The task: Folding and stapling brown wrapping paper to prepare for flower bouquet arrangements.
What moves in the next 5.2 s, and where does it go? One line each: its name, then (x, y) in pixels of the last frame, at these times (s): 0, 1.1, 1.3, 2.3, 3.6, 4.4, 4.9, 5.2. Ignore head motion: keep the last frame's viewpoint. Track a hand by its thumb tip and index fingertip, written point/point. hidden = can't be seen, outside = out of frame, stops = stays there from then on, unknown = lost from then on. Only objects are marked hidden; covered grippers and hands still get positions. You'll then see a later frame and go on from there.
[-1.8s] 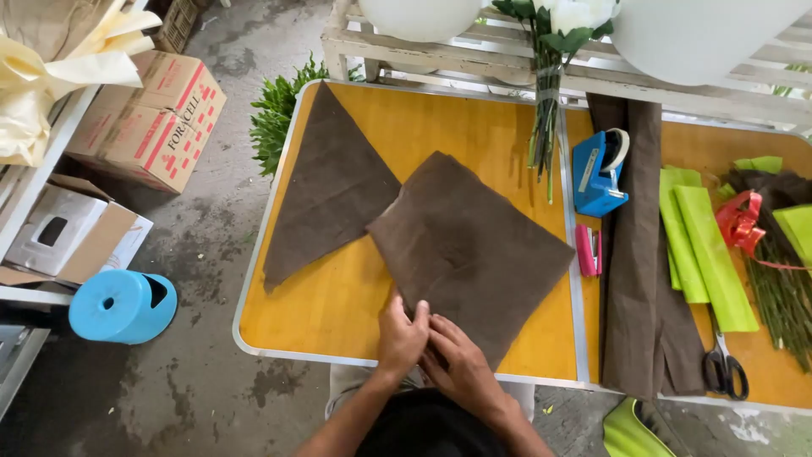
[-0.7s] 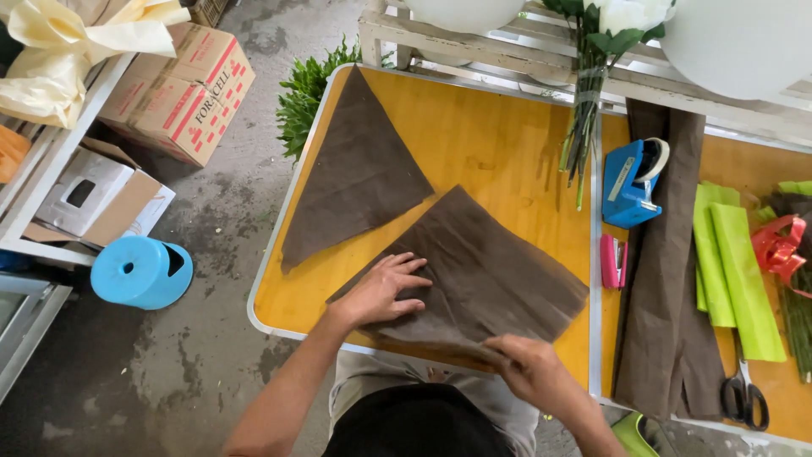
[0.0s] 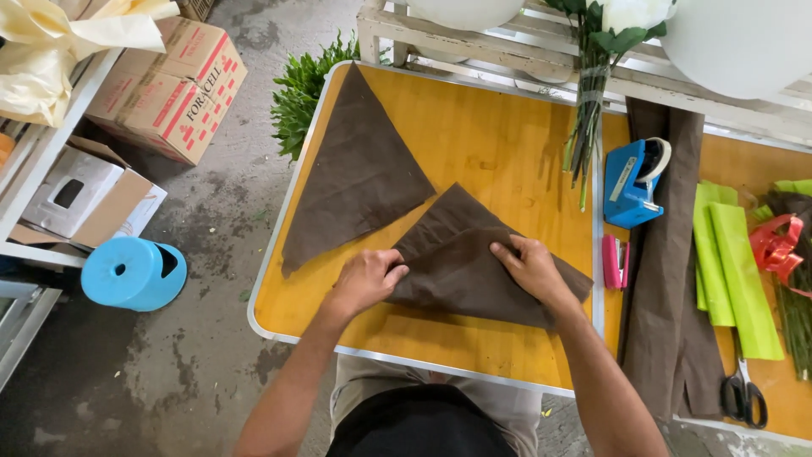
brown wrapping paper piece: (467, 263) (461, 253) (464, 253) (464, 252) (467, 253) (480, 255) (523, 287) (513, 267)
brown wrapping paper piece: (355, 175) (355, 175) (355, 175) (355, 175) (355, 175) (355, 175) (355, 175) (389, 142)
left hand: (406, 269)/(402, 268) (392, 251)/(386, 253) (430, 249)/(415, 223) (462, 270)/(469, 236) (433, 280)/(425, 245) (446, 291)/(425, 257) (508, 301)/(510, 263) (401, 214)/(385, 186)
right hand: (487, 247)/(490, 256) (521, 248)/(528, 256) (522, 250)/(526, 251) (456, 252)/(466, 221) (505, 252)/(507, 231) (521, 276)/(539, 261) (503, 321)/(509, 288) (492, 291)/(502, 263)

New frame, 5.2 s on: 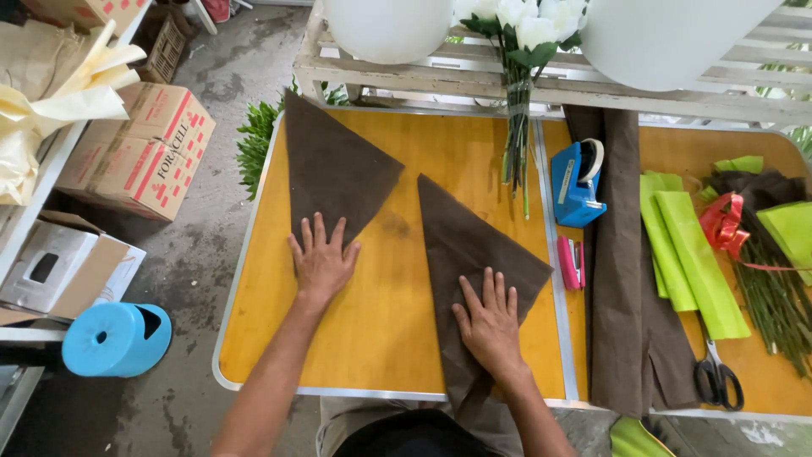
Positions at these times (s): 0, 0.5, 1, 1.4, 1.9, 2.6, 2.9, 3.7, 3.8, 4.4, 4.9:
brown wrapping paper piece: (476, 279) (472, 277) (482, 278) (482, 278) (476, 275) (472, 279) (471, 282) (474, 275) (477, 272) (404, 288) (410, 290)
brown wrapping paper piece: (332, 178) (344, 189) (368, 193) (365, 142) stops
left hand: (358, 243)/(341, 219) (332, 279)/(337, 262) (380, 204)/(355, 180) (362, 149)/(366, 124) (470, 253)/(460, 226) (475, 209)/(459, 176) (472, 208)/(459, 178) (456, 245)/(440, 209) (461, 263)/(443, 226) (377, 282)/(371, 248) (403, 284)/(373, 251)
right hand: (455, 307)/(462, 277) (453, 306)/(461, 276) (456, 309)/(466, 280) (456, 307)/(473, 279) (443, 306)/(453, 279) (425, 392)/(427, 350) (471, 308)/(468, 284) (443, 195)/(435, 191) (437, 200)/(435, 191) (419, 230)/(430, 207) (393, 223)/(398, 199)

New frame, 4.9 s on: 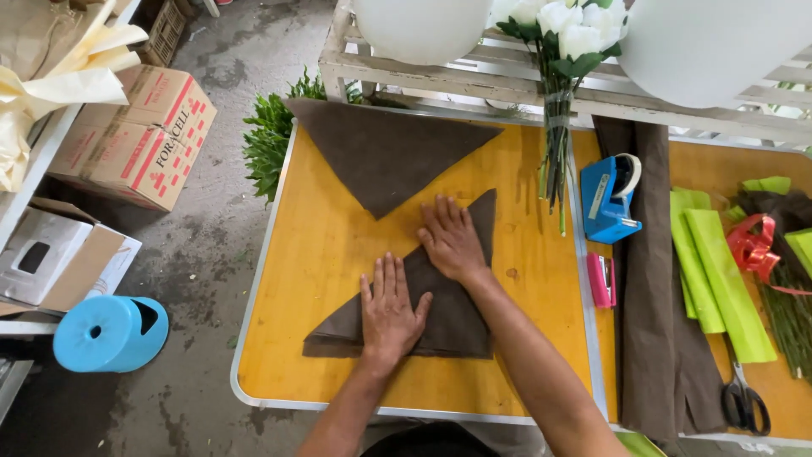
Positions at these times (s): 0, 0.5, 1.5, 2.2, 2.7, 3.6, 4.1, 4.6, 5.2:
brown wrapping paper piece: (434, 300) (428, 300) (432, 295) (421, 300) (430, 295) (434, 319) (439, 311) stops
pink stapler: (601, 279) (601, 279) (601, 279) (601, 279) (601, 279) (601, 279) (602, 271) (526, 251) (506, 212)
left hand: (430, 295)/(400, 260) (384, 337)/(344, 298) (416, 312)/(395, 271) (379, 338)/(358, 299) (399, 326)/(383, 286) (463, 225)/(446, 221) (472, 219)/(462, 214) (470, 217)/(463, 213) (467, 219)/(466, 208)
right hand: (420, 231)/(424, 205) (444, 209)/(445, 184) (431, 218)/(430, 191) (411, 232)/(414, 201) (458, 203)/(460, 178) (443, 323)/(447, 291) (576, 282)/(606, 268) (523, 248)/(538, 238) (518, 202)/(520, 203)

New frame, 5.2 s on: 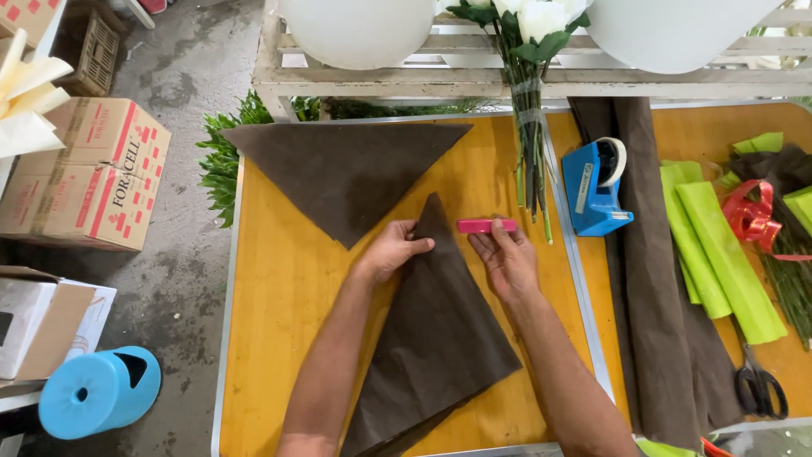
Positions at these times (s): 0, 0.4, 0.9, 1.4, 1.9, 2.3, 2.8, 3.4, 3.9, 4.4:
brown wrapping paper piece: (431, 340) (435, 340) (437, 338) (440, 340) (430, 305) (423, 293) (425, 284) (421, 315) (436, 296) (455, 309)
pink stapler: (486, 226) (465, 228) (465, 230) (468, 230) (522, 272) (542, 282) (556, 306) (546, 304) (492, 363) (466, 379)
left hand: (444, 243)/(441, 230) (446, 244)/(444, 225) (447, 234)/(437, 245) (453, 242)/(439, 248) (414, 222)/(410, 211) (423, 209)/(426, 202) (412, 318)/(400, 303) (418, 380)/(395, 342) (434, 348)/(417, 327) (444, 370)/(421, 329)
right hand: (496, 220)/(499, 218) (476, 220)/(477, 215) (470, 220)/(473, 219) (465, 222)/(474, 218) (514, 274)/(544, 269) (526, 318)/(536, 293) (483, 275)/(483, 266) (545, 315)/(555, 297) (500, 377)/(497, 366) (471, 391)/(474, 363)

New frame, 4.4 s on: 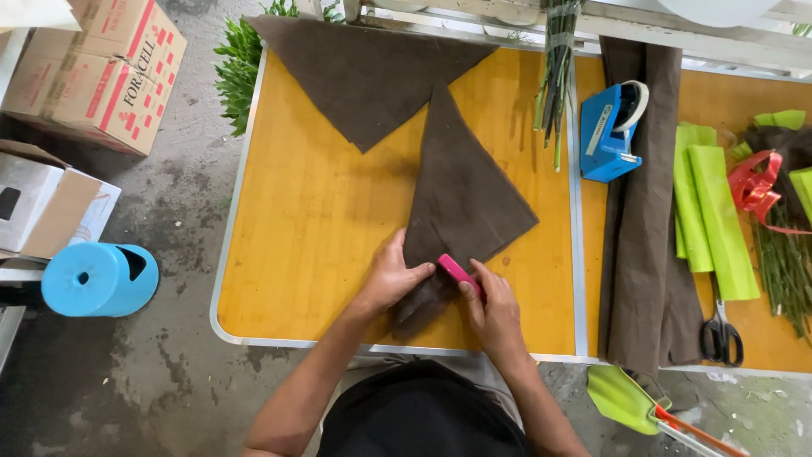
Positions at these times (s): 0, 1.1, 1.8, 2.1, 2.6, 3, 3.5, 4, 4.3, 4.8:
brown wrapping paper piece: (459, 213) (471, 195) (473, 222) (466, 236) (391, 142) (389, 77) (379, 75) (383, 69) (371, 68) (371, 68)
pink stapler: (459, 275) (478, 288) (475, 286) (561, 269) (579, 256) (601, 255) (608, 249) stops
long brown wrapping paper sheet: (646, 213) (646, 213) (646, 213) (646, 213) (646, 213) (646, 213) (646, 213) (646, 213) (643, 219) (681, 235)
left hand: (440, 265)/(424, 230) (519, 221)/(502, 176) (438, 232)/(415, 207) (413, 235)/(412, 216) (360, 101)/(379, 100) (367, 22)/(386, 23) (361, 37)/(379, 16) (419, 105)/(400, 83) (451, 138)/(428, 106) (498, 288)/(488, 260)
right hand: (463, 285)/(469, 263) (468, 286)/(471, 279) (478, 301)/(482, 284) (564, 282)/(573, 268) (581, 272)/(600, 256) (601, 270)/(611, 269) (607, 264)/(616, 262) (627, 272)/(641, 264) (647, 279)/(653, 280) (745, 310)/(731, 317)

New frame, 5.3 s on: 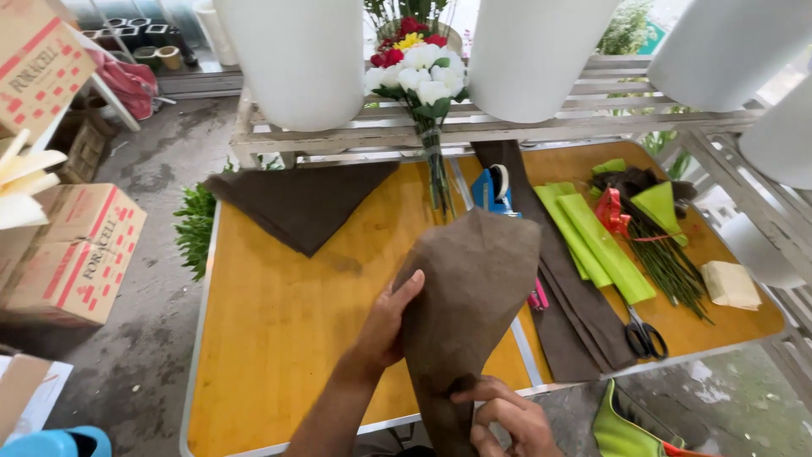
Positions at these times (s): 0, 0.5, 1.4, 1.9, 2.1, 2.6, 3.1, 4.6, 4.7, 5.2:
long brown wrapping paper sheet: (463, 305) (396, 319) (346, 322) (363, 321) (369, 328) (360, 357) (355, 315) (365, 361) (367, 363) (364, 337)
left hand: (422, 272)/(438, 267) (332, 311)/(312, 300) (335, 301)/(317, 289) (263, 283)/(251, 272) (272, 280)/(263, 278) (314, 318)/(303, 316) (341, 344)/(313, 299) outside/(290, 443) (275, 441)/(287, 435) (279, 372)/(289, 380)
right hand: (472, 418)/(485, 432) (389, 367)/(390, 353) (393, 278)/(376, 284) (416, 255)/(412, 258) (416, 262)/(429, 258) (388, 331)/(371, 327) (369, 249)/(360, 219) (469, 426)/(456, 424) (461, 430)/(465, 419) (475, 415)/(423, 389)

